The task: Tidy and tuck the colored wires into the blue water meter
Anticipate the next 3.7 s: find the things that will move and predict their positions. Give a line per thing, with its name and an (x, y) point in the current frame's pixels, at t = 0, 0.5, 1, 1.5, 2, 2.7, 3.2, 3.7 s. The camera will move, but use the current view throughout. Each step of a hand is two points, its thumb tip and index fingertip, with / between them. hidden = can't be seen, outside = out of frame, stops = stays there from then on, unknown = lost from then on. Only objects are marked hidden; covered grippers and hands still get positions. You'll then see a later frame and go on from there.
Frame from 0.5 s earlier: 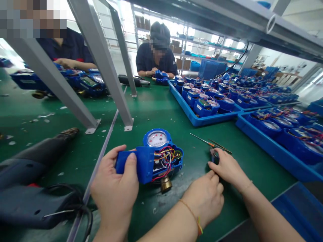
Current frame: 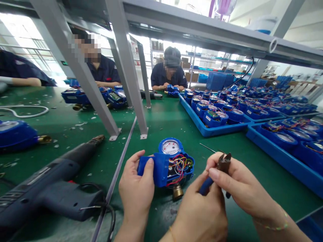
blue display module with LCD: (156, 167) (154, 169) (163, 170) (160, 169) (153, 167) (156, 167) (153, 166) (152, 167)
bunch of colored wires: (178, 167) (178, 167) (183, 162) (182, 158) (178, 157) (179, 162) (176, 156) (178, 154)
blue-handled cutting pliers: (219, 172) (59, 172) hidden hidden hidden hidden hidden hidden
right hand: (210, 173)/(208, 172) (180, 148)/(176, 143) (182, 154)/(184, 163) (187, 150)/(190, 157) (188, 144)/(187, 142) (174, 167)/(173, 165) (182, 157)/(181, 160) (187, 149)/(185, 152)

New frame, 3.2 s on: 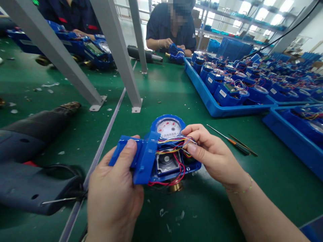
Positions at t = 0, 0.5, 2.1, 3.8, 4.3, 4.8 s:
blue display module with LCD: (139, 157) (139, 157) (141, 158) (147, 168) stops
bunch of colored wires: (177, 147) (180, 143) (179, 150) (181, 154) stops
left hand: (140, 141)/(137, 136) (138, 142)/(137, 135) (141, 145)/(137, 137) (137, 152)/(134, 147) (132, 152)/(132, 148) (134, 150)/(132, 147)
right hand: (186, 150)/(185, 153) (195, 138)/(192, 142) (238, 151)/(222, 161) (180, 172)/(171, 183) (180, 169)/(173, 171) (180, 172)/(174, 182)

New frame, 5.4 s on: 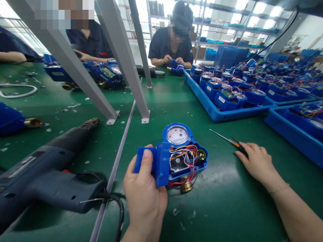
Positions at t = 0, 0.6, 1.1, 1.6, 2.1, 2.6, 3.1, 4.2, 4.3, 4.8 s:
screwdriver with orange and dark handle: (234, 143) (222, 212) (203, 209) (192, 199) (192, 199) (191, 198) (190, 197) (194, 194) (194, 194) (192, 191)
left hand: (150, 150)/(150, 148) (144, 150)/(147, 147) (134, 152)/(145, 150) (137, 152)/(144, 152) (138, 152)/(145, 152) (137, 152)/(144, 151) (136, 153)/(144, 151) (139, 151)/(146, 151) stops
right hand: (239, 150)/(241, 144) (235, 209)/(224, 192) (212, 226)/(199, 198) (204, 227)/(196, 196) (202, 225)/(196, 194) unknown

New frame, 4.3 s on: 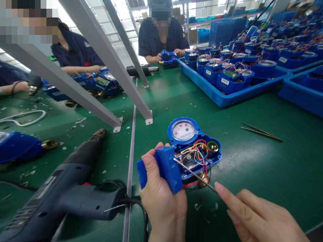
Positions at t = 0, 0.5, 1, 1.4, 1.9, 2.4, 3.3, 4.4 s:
blue display module with LCD: (164, 169) (163, 169) (164, 169) (164, 170) (163, 170) (163, 169) (164, 172) (171, 169)
bunch of colored wires: (195, 155) (195, 154) (195, 155) (195, 155) (196, 155) (195, 156) (196, 143) (193, 146)
screwdriver with orange and dark handle: (212, 189) (209, 186) (219, 165) (215, 184) (219, 187) (245, 188) (182, 153) (188, 147)
left hand: (145, 155)/(153, 152) (146, 155)/(153, 153) (146, 154)/(154, 152) (146, 155)/(153, 152) (145, 155)/(153, 152) (145, 155)/(153, 152) (146, 156)/(155, 153) (151, 155)/(160, 153)
right hand: (234, 211)/(218, 186) (232, 213)/(215, 187) (244, 196)/(221, 168) (245, 205)/(220, 184) (246, 210)/(222, 189) (222, 204)/(217, 184) (186, 160)/(181, 166) (190, 157)/(190, 166)

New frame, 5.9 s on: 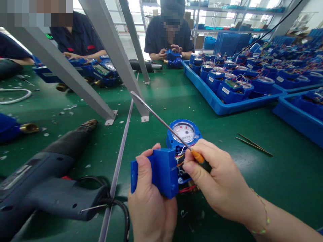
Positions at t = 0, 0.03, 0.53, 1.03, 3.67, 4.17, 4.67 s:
blue display module with LCD: (158, 172) (158, 172) (154, 173) (162, 176) (220, 190) (222, 191) (212, 191)
bunch of colored wires: (182, 159) (181, 158) (187, 160) (194, 150) (195, 155) (195, 155) (196, 151)
screwdriver with orange and dark handle: (191, 149) (192, 149) (216, 143) (203, 149) (229, 120) stops
left hand: (140, 154)/(151, 153) (138, 154)/(150, 153) (136, 154)/(147, 151) (145, 163)/(152, 156) unknown
right hand: (186, 162)/(188, 170) (187, 163)/(190, 172) (200, 162)/(197, 149) (193, 168)/(193, 162) (216, 140)/(223, 136) stops

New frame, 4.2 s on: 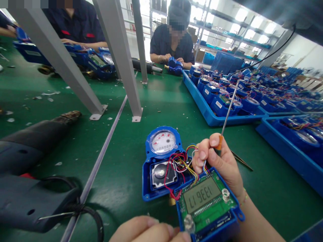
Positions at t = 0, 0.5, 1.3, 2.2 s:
blue display module with LCD: (208, 204) (198, 204) (137, 174) (129, 164)
bunch of colored wires: (186, 165) (187, 161) (183, 170) (173, 159)
screwdriver with orange and dark handle: (222, 134) (223, 133) (223, 142) (190, 185)
right hand: (208, 151)/(214, 148) (208, 150)/(216, 149) (202, 159)/(207, 154) (213, 207)/(194, 184)

